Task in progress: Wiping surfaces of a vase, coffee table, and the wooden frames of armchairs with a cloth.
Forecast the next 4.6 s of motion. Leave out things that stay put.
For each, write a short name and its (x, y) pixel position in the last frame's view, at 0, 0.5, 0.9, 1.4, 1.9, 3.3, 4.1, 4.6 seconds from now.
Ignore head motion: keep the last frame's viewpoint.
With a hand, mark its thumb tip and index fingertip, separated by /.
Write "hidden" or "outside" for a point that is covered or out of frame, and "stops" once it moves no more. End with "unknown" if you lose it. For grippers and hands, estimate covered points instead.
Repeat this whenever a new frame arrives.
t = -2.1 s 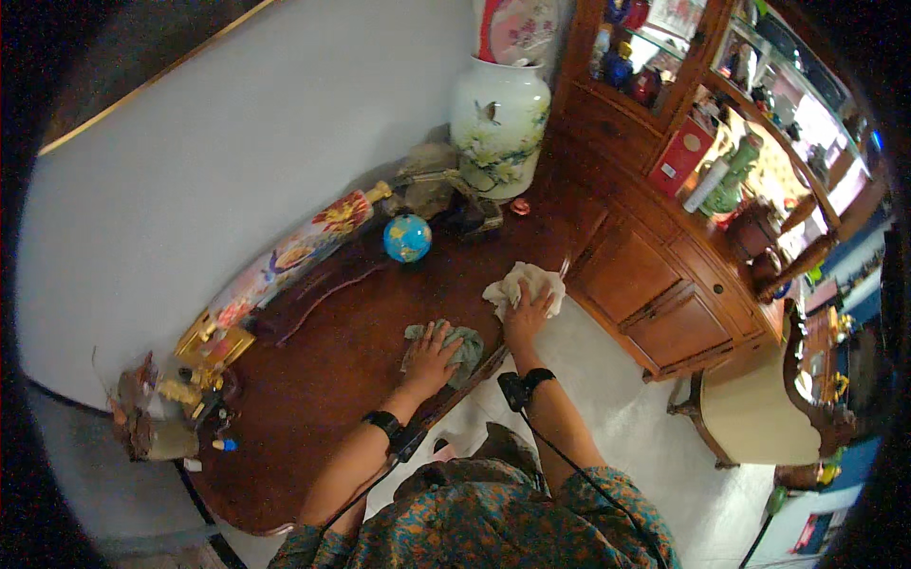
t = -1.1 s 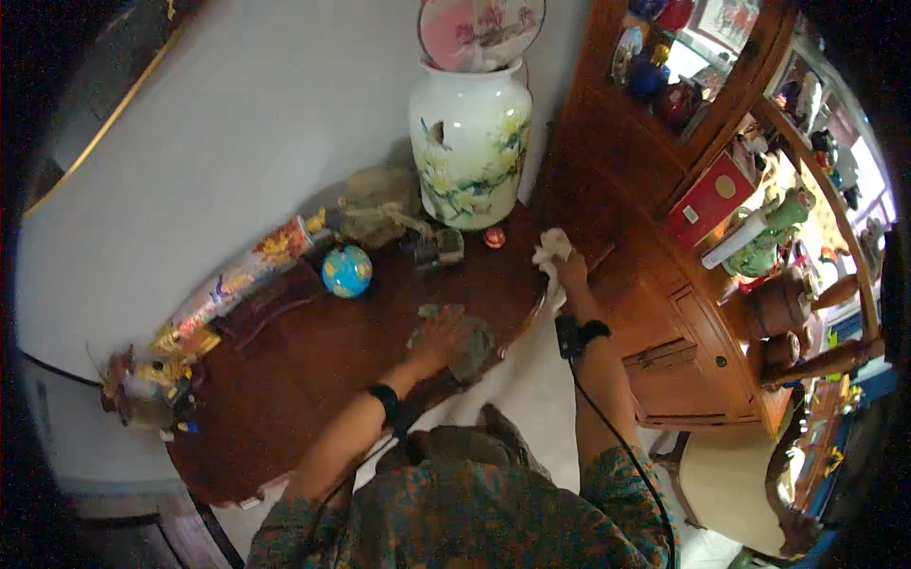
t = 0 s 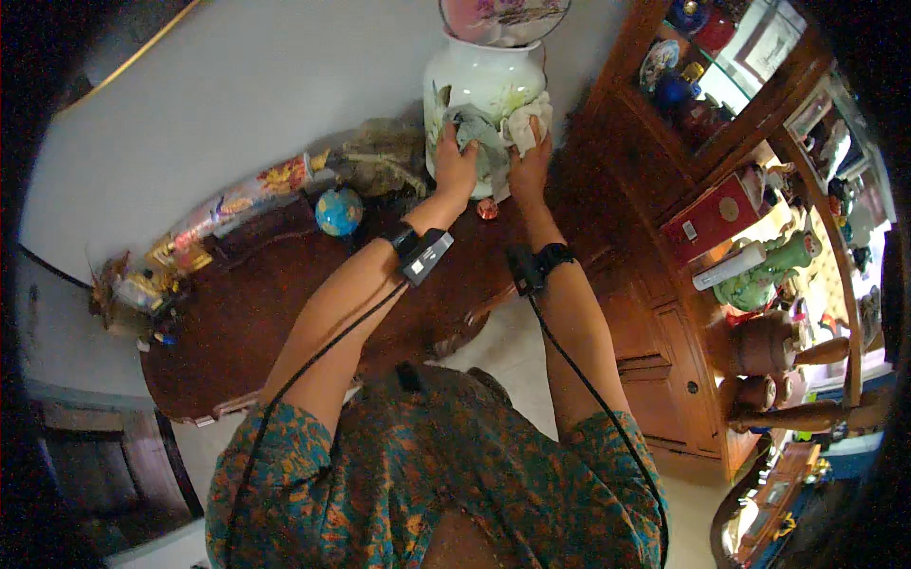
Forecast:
green cloth: (481, 139) (483, 105) (459, 82) (447, 74) (463, 75) (479, 93) (493, 256) (421, 335)
white cloth: (527, 122) (531, 95) (508, 82) (490, 89) (506, 89) (548, 98) (531, 229) (474, 299)
left hand: (474, 141)/(451, 121) (481, 122)/(463, 93) (453, 88)/(446, 66) (433, 71)/(426, 61) (451, 78)/(443, 61) (467, 107)/(463, 84) (472, 254)/(488, 240) (405, 347)/(420, 341)
right hand: (512, 145)/(534, 118) (521, 134)/(519, 99) (522, 116)/(508, 84) (511, 122)/(488, 96) (516, 121)/(498, 94) (536, 119)/(543, 94) (519, 239)/(524, 224) (475, 333)/(463, 311)

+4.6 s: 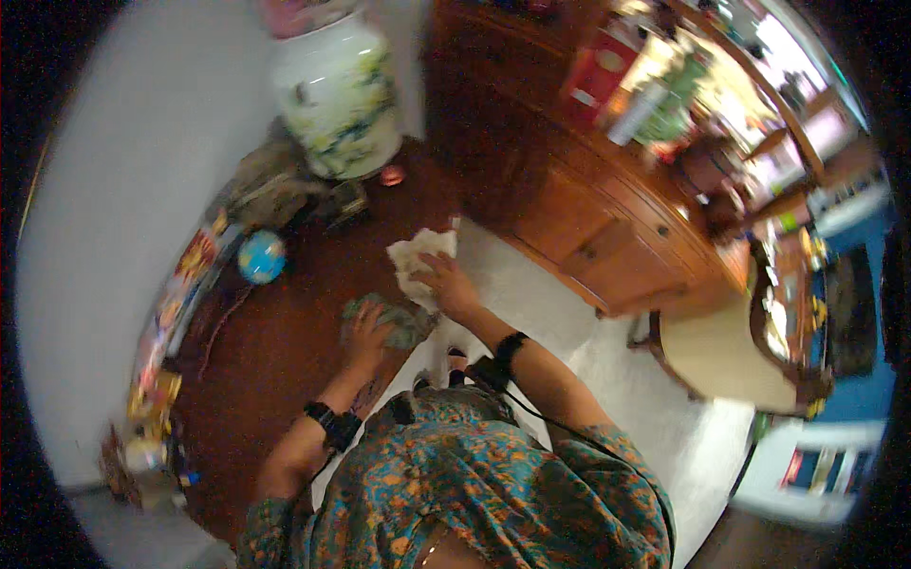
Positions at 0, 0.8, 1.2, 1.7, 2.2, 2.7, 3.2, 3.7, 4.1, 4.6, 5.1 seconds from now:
green cloth: (394, 321) (425, 287) (551, 253) (627, 184) (636, 183) (674, 224) (678, 234) (683, 282) (766, 327) (762, 314) (765, 316)
white cloth: (420, 260) (560, 344) (631, 279) (666, 175) (666, 197) (697, 241) (698, 249) (685, 330) (722, 355) (774, 343) (766, 347)
left hand: (387, 341)/(397, 326) (441, 310)/(449, 306) (523, 254)/(537, 239) (613, 189)/(628, 175) (627, 183)/(641, 177) (666, 232)/(680, 231) (665, 237)/(680, 238) (673, 281)/(687, 283) (755, 322)/(767, 326) (760, 306)/(768, 303) (757, 316)/(767, 316)
right hand: (440, 288)/(417, 276) (561, 340)/(569, 333) (633, 276)/(633, 268) (679, 176)/(680, 176) (659, 219)/(661, 197) (688, 262)/(689, 243) (693, 272)/(694, 255) (688, 343)/(688, 329) (714, 378)/(726, 363) (761, 358)/(774, 346) (758, 360)/(761, 351)

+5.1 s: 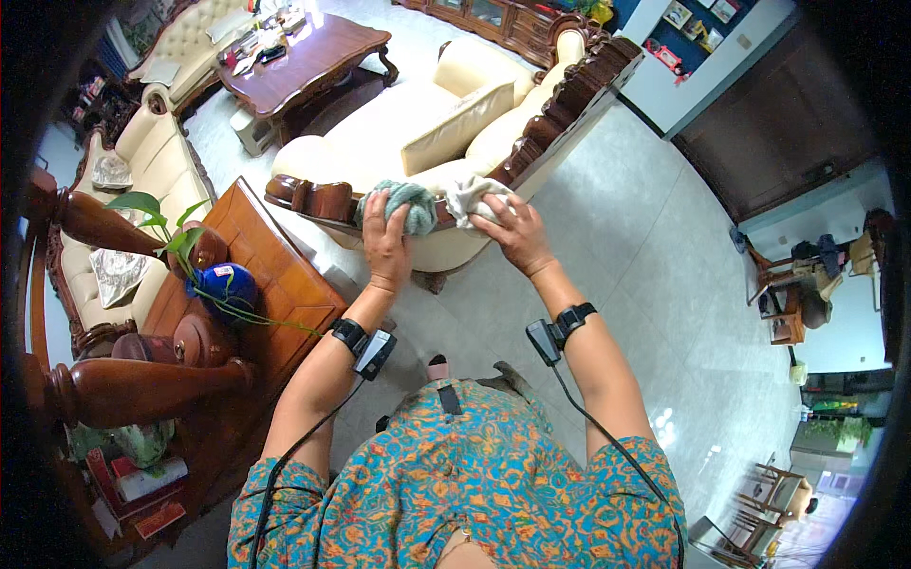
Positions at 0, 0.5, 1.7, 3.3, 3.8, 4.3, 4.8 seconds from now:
green cloth: (408, 205) (507, 170) (518, 159) (520, 147) (545, 123) stops
white cloth: (474, 199) (518, 214) (587, 145) (552, 159) (562, 157) (619, 106) (544, 160)
left hand: (403, 223)/(408, 202) (497, 187)/(499, 161) (504, 171)/(507, 147) (511, 162)/(522, 150) (526, 130)/(543, 118) (531, 121)/(544, 110) (536, 134)/(548, 119)
right hand: (491, 226)/(475, 218) (533, 220)/(516, 216) (598, 174)/(602, 146) (556, 181)/(559, 155) (567, 178)/(572, 152) (606, 142)/(627, 121) (552, 192)/(552, 164)

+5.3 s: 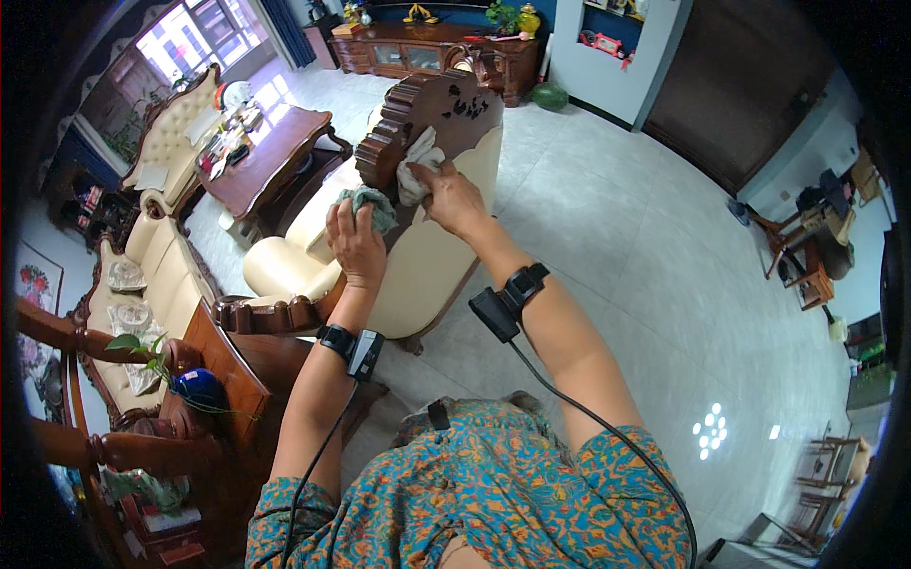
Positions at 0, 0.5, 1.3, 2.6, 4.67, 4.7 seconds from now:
green cloth: (373, 208) (368, 206) (406, 200) (497, 87) (431, 99) (429, 100)
white cloth: (417, 166) (410, 171) (475, 135) (572, 124) (489, 65) (489, 63)
left hand: (366, 227)/(368, 207) (360, 225)/(358, 202) (440, 206)/(442, 198) (488, 92)/(488, 82) (445, 91)/(437, 94) (444, 92)/(437, 96)
right hand: (433, 195)/(414, 160) (421, 205)/(401, 172) (483, 165)/(472, 134) (578, 132)/(575, 119) (493, 64)/(479, 60) (494, 64)/(481, 60)

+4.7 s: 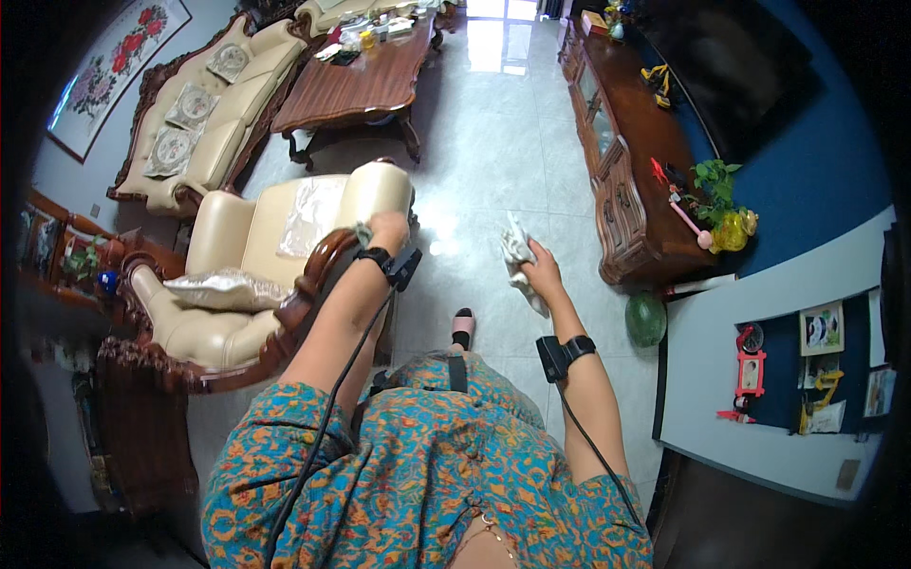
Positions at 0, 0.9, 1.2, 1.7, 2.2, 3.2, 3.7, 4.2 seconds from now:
green cloth: (363, 233) (430, 181) (411, 178) (396, 127) (367, 101) (357, 103) stops
white cloth: (518, 253) (553, 183) (516, 130) (435, 79) (401, 87) (410, 54) (405, 62) (391, 72)
left hand: (399, 237)/(395, 231) (419, 182)/(422, 178) (403, 180)/(404, 176) (390, 132)/(387, 129) (365, 108)/(362, 103) (363, 106)/(360, 99) unknown
right hand: (520, 264)/(522, 236) (551, 182)/(558, 173) (517, 131)/(519, 123) (443, 83)/(439, 74) (411, 92)/(402, 84) (414, 60)/(406, 56) (406, 63)/(403, 66) (398, 74)/(389, 74)

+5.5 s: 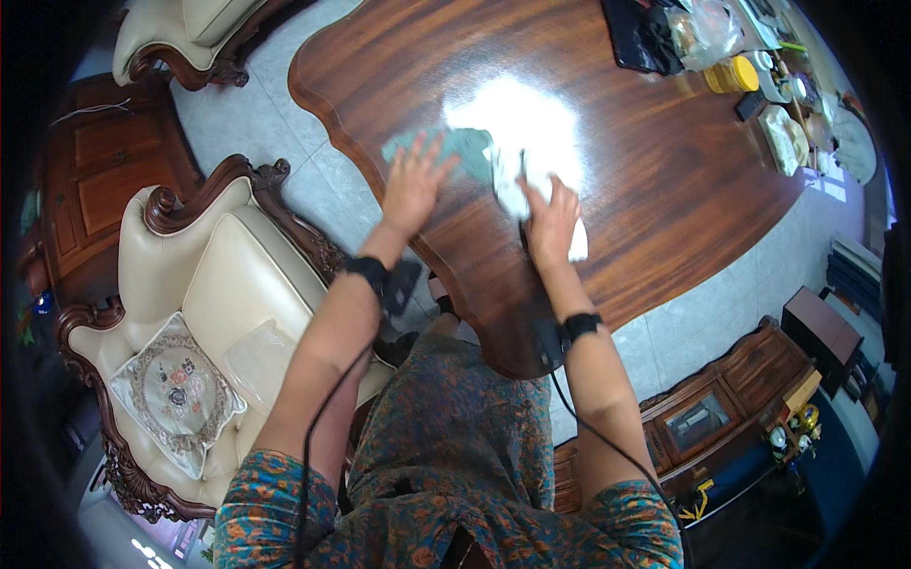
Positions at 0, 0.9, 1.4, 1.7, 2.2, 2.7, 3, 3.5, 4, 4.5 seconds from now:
green cloth: (444, 148) (408, 119) (447, 232) (465, 239) (469, 226) (458, 219) (473, 236) (516, 312) (481, 285) (739, 266)
white cloth: (524, 184) (483, 125) (514, 284) (648, 224) (558, 274) (604, 253) (539, 310) (557, 342) (678, 351) (777, 343)
left hand: (432, 175)/(455, 158) (391, 149)/(408, 132) (433, 258)/(456, 247) (446, 258)/(476, 259) (464, 256)/(478, 231) (448, 252)/(467, 224) (457, 267)/(478, 241) (493, 323)/(516, 300) (473, 306)/(487, 267) (732, 276)/(746, 242)
right hand: (539, 208)/(521, 184) (494, 158)/(478, 134) (515, 303)/(502, 290) (640, 251)/(643, 226) (569, 292)/(558, 279) (600, 275)/(602, 253) (539, 336)/(532, 316) (563, 352)/(560, 332) (674, 364)/(684, 346) (775, 352)/(782, 336)

